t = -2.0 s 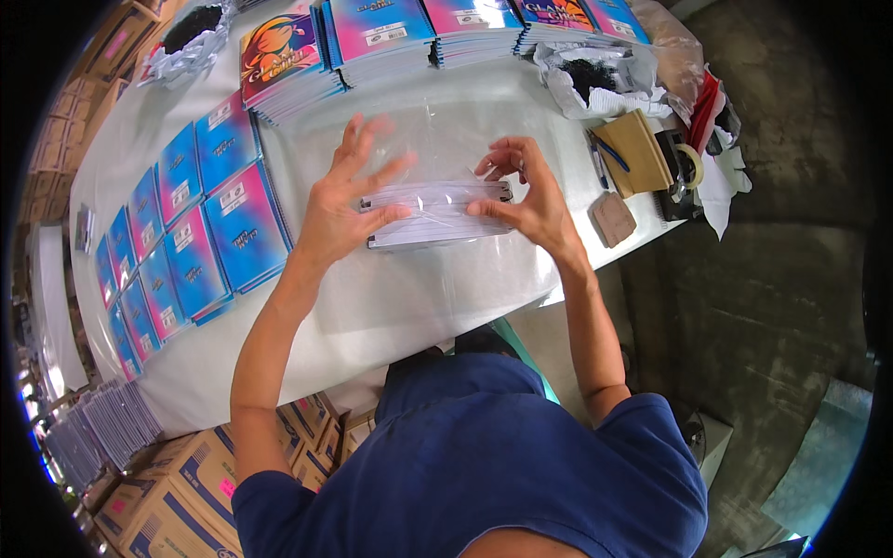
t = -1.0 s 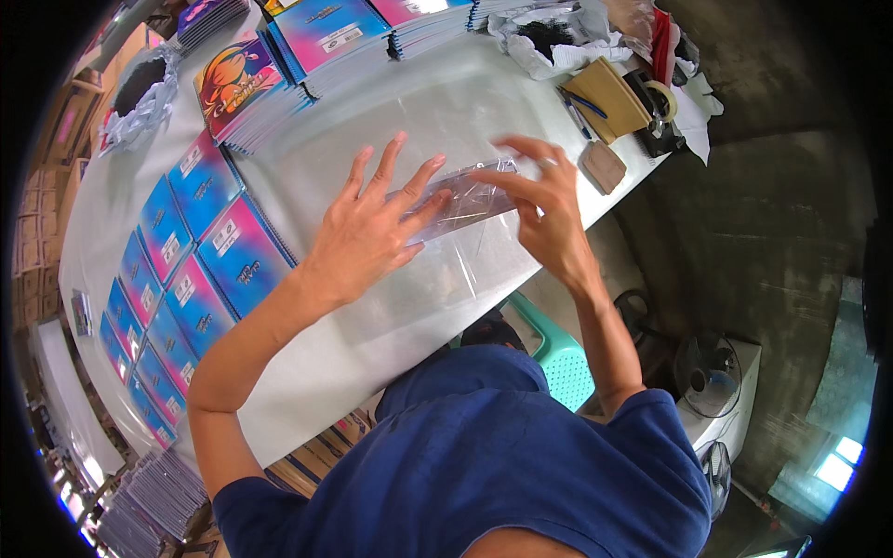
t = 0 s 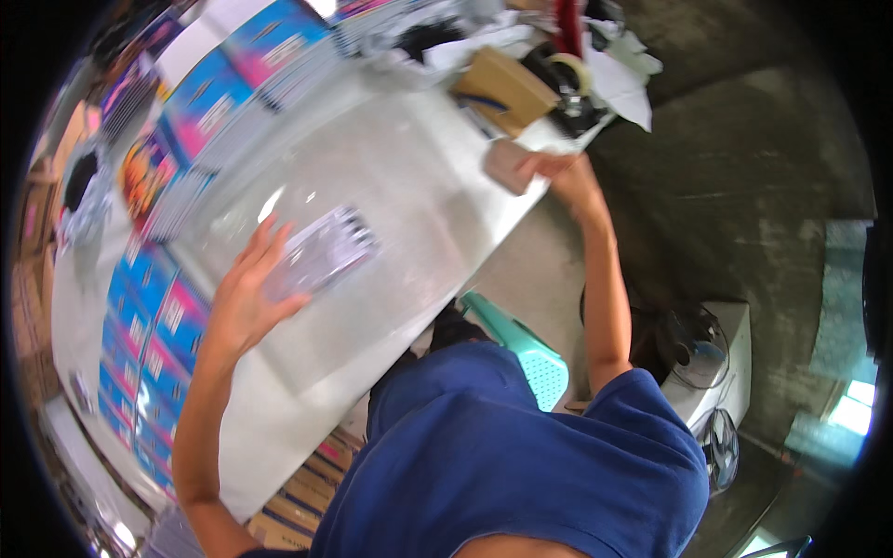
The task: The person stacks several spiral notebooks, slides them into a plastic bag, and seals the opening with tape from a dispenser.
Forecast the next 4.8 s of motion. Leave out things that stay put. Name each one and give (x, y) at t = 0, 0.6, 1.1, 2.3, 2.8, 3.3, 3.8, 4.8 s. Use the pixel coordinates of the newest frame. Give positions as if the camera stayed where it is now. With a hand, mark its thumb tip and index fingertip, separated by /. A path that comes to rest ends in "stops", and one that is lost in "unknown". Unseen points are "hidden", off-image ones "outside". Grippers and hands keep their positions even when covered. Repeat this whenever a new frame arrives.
plastic-wrapped bundle of purple notebooks: (318, 254) (323, 260) (315, 255) (280, 343) (168, 512) outside stops
blue and pink spiral notebook: (156, 467) (156, 467) (156, 467) (156, 467) (156, 467) (156, 467) (155, 462) (248, 476)
blue and pink spiral notebook: (157, 443) (157, 443) (157, 443) (157, 443) (157, 443) (157, 443) (157, 443) (155, 468)
left hand: (296, 301)/(290, 225) (283, 314)/(265, 234) (296, 297)/(273, 213) (250, 400)/(274, 368) (258, 522)/(257, 516) (251, 516)/(242, 510) (238, 530)/(229, 528) (171, 433)/(151, 427)
right hand: (534, 171)/(531, 170) (612, 122)/(605, 125) (430, 260)/(438, 268) (303, 301)/(302, 299) (159, 498)/(162, 491) outside/(172, 554) (180, 473)/(175, 473) (165, 372)/(156, 352)

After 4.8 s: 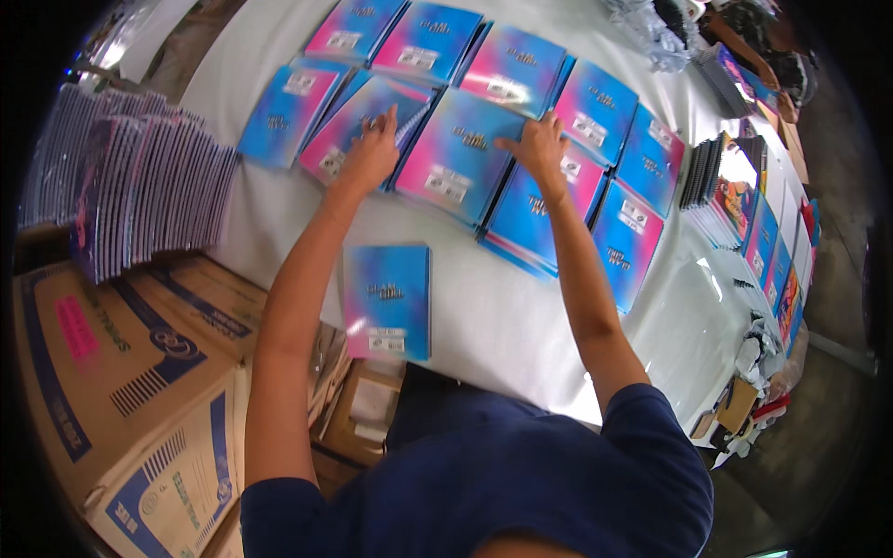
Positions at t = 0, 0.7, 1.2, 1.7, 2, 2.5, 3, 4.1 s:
blue and pink spiral notebook: (363, 133) (358, 369) (358, 369) hidden hidden hidden hidden hidden
blue and pink spiral notebook: (460, 153) (408, 241) (406, 287) (388, 292) (435, 270) hidden hidden hidden
blue and pink spiral notebook: (541, 209) (541, 209) (543, 214) (447, 282) (390, 316) (432, 337) hidden hidden
blue and pink spiral notebook: (625, 244) (625, 244) (625, 244) (625, 244) (623, 252) (651, 254) (722, 296) (452, 336)
blue and pink spiral notebook: (652, 158) (652, 158) (652, 158) (652, 158) (652, 158) (657, 161) (666, 160) (413, 301)
left hand: (398, 147)/(397, 106) (345, 280)/(329, 246) (372, 289)/(360, 250) (359, 277)/(352, 243) (380, 287)/(360, 242) (633, 187)/(656, 161) (654, 179)/(682, 165) (455, 123)/(450, 87)
right hand: (506, 147)/(532, 136) (463, 183)/(483, 170) (511, 255)/(512, 240) (436, 323)/(426, 304) (568, 284)/(548, 262) (626, 296)/(617, 289) (756, 322)/(769, 321) (539, 101)/(563, 98)

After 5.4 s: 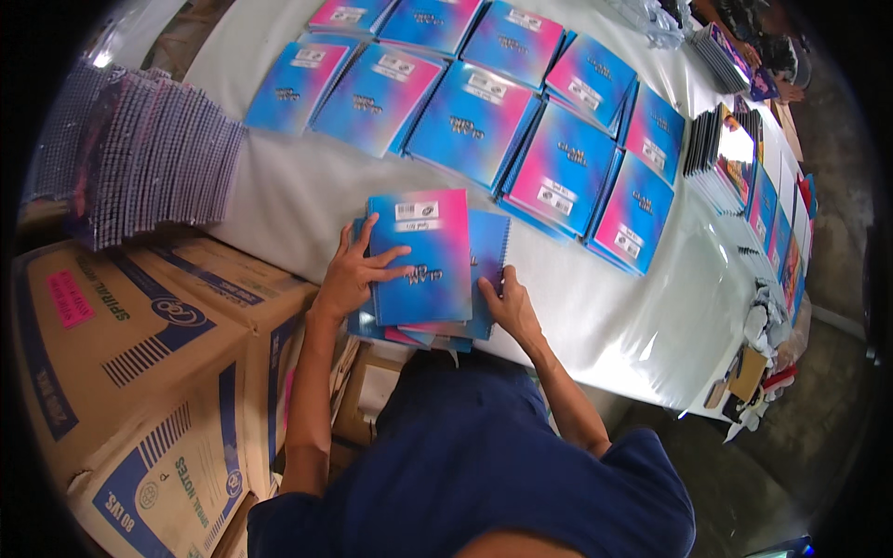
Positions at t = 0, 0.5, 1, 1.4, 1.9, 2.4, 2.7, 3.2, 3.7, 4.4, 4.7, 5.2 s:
blue and pink spiral notebook: (352, 13) (351, 5) (459, 137) (431, 261) (475, 274) hidden hidden hidden (478, 278) hidden hidden hidden
blue and pink spiral notebook: (592, 82) (592, 82) (592, 82) (592, 82) (592, 82) (592, 82) (592, 82) (592, 82) (592, 82) (505, 255) (473, 287) (467, 307)
stack of blue and pink spiral notebooks: hidden hidden hidden (423, 273) (462, 280) (521, 279) (524, 276) (525, 259) (478, 278) (466, 318) (485, 284) (475, 291)
left hand: (378, 270)/(410, 266) (372, 28)/(354, 4) (472, 201)/(470, 168) (365, 241)/(345, 216) (429, 286)/(431, 257) (480, 302)/(485, 211) (481, 296)/(468, 196) (467, 280)/(462, 235) (445, 271)/(441, 248) (399, 227)/(431, 235) (461, 269)/(456, 250) (441, 290)/(438, 237)
right hand: (483, 280)/(498, 280) (530, 269)/(533, 258) (478, 134)/(486, 122) (484, 265)/(499, 257) (494, 289)/(492, 277) (522, 317)/(555, 270) (529, 317)/(570, 259) (533, 298)/(563, 248) (587, 158)/(595, 166) (478, 167)/(464, 157) (544, 261)/(544, 271) (496, 321)/(523, 279)

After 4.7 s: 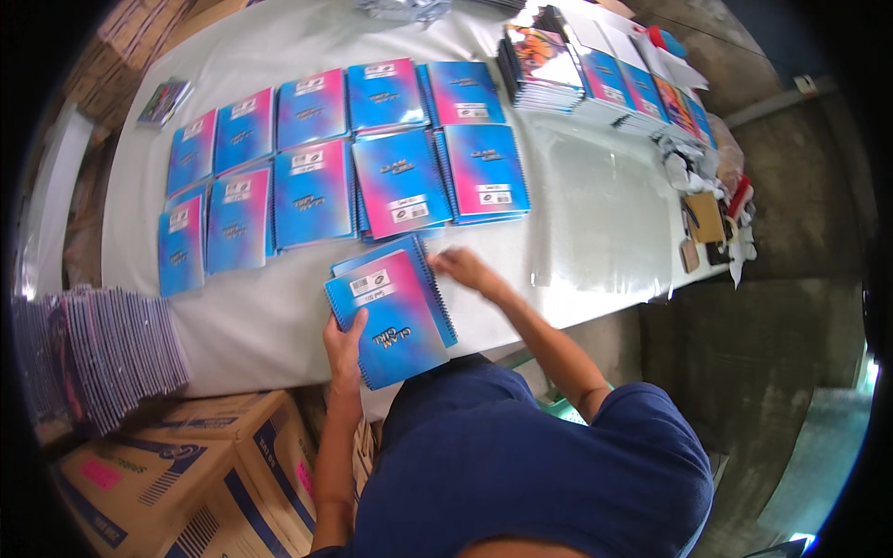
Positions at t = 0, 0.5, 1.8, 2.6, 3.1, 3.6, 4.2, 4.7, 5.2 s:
stack of blue and pink spiral notebooks: (393, 310) (382, 320) (421, 299) (607, 209) (600, 205) (594, 208) (595, 209) (606, 205) (605, 206)
clear plastic wrapping sheet: hidden hidden (596, 231) (596, 231) (596, 231) (598, 236) (603, 235) (626, 215) (612, 212)
left hand: (365, 311)/(356, 299) (357, 336)/(335, 299) (377, 334)/(360, 295) (590, 191)/(577, 189) (586, 187)/(570, 188) (577, 193)/(564, 187) (569, 198)/(557, 188) (594, 187)/(578, 168) (602, 211)/(578, 171)
right hand: (427, 259)/(438, 266) (404, 331)/(409, 285) (441, 327)/(444, 269) (628, 205)/(617, 204) (618, 201)/(609, 206) (642, 239)/(656, 249) (656, 248)/(661, 248) (644, 232)/(645, 222) (637, 235)/(633, 220)

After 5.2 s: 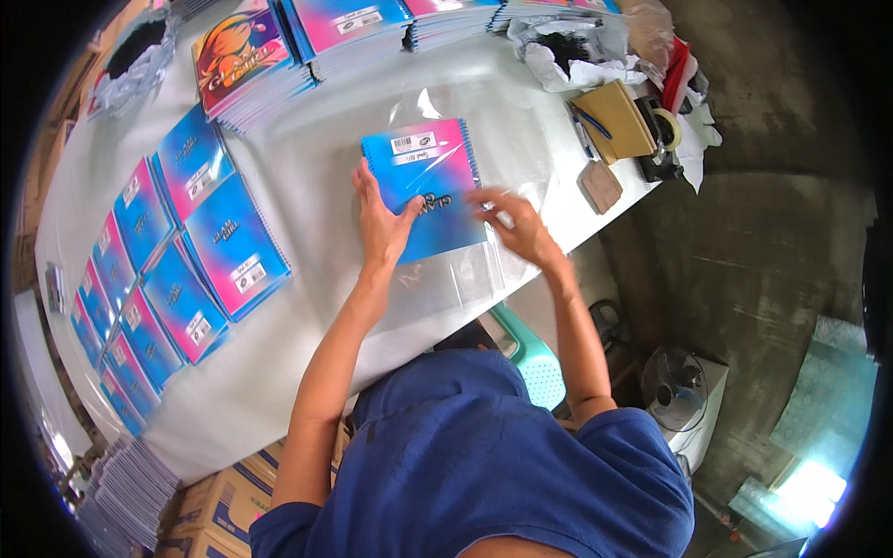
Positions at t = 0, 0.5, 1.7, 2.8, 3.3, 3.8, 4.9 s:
clear plastic wrapping sheet: (426, 202) (426, 208) (420, 211) (398, 215) (409, 205) (419, 205) (431, 204)
left hand: (421, 197)/(363, 159) (417, 197)/(354, 165) (327, 261)/(279, 254) (331, 217)/(290, 187) (407, 189)/(430, 181) (422, 196)/(447, 184) (389, 192)/(437, 111)
right hand: (481, 218)/(468, 199) (383, 116)/(410, 125) (446, 226)/(430, 202) (416, 229)/(432, 232) (430, 224)/(433, 220) (474, 226)/(438, 218) (678, 161)/(669, 161)

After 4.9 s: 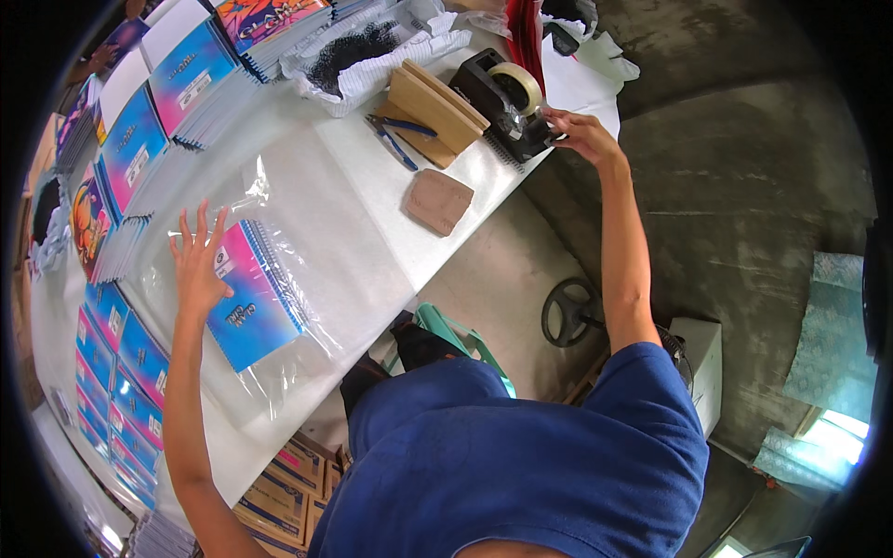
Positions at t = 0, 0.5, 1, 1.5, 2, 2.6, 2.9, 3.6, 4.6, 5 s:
stack of blue and pink spiral notebooks: (251, 293) (249, 292) (260, 289) (260, 287) (246, 313) (222, 328) (221, 324) (217, 325) stops
clear plastic wrapping sheet: (258, 293) (252, 296) (259, 294) (259, 291) (237, 296) (230, 346) (229, 345) (229, 343) (223, 340) (221, 339)
left hand: (223, 295)/(225, 208) (230, 289)/(215, 209) (245, 279)/(229, 202) (251, 287)/(191, 262) (217, 325)/(208, 284) (204, 377)/(162, 339) (209, 372)/(183, 352) (206, 372)/(163, 350) (214, 376)/(174, 347) (209, 362)/(187, 343)
right hand: (560, 119)/(551, 122) (540, 166)/(551, 169) (257, 288)/(267, 264) (265, 281)/(303, 230) (256, 318)/(269, 238) (272, 339)/(259, 275) (272, 350)/(252, 304) (258, 379)/(226, 282) (266, 363)/(242, 320) (248, 356)/(234, 325)

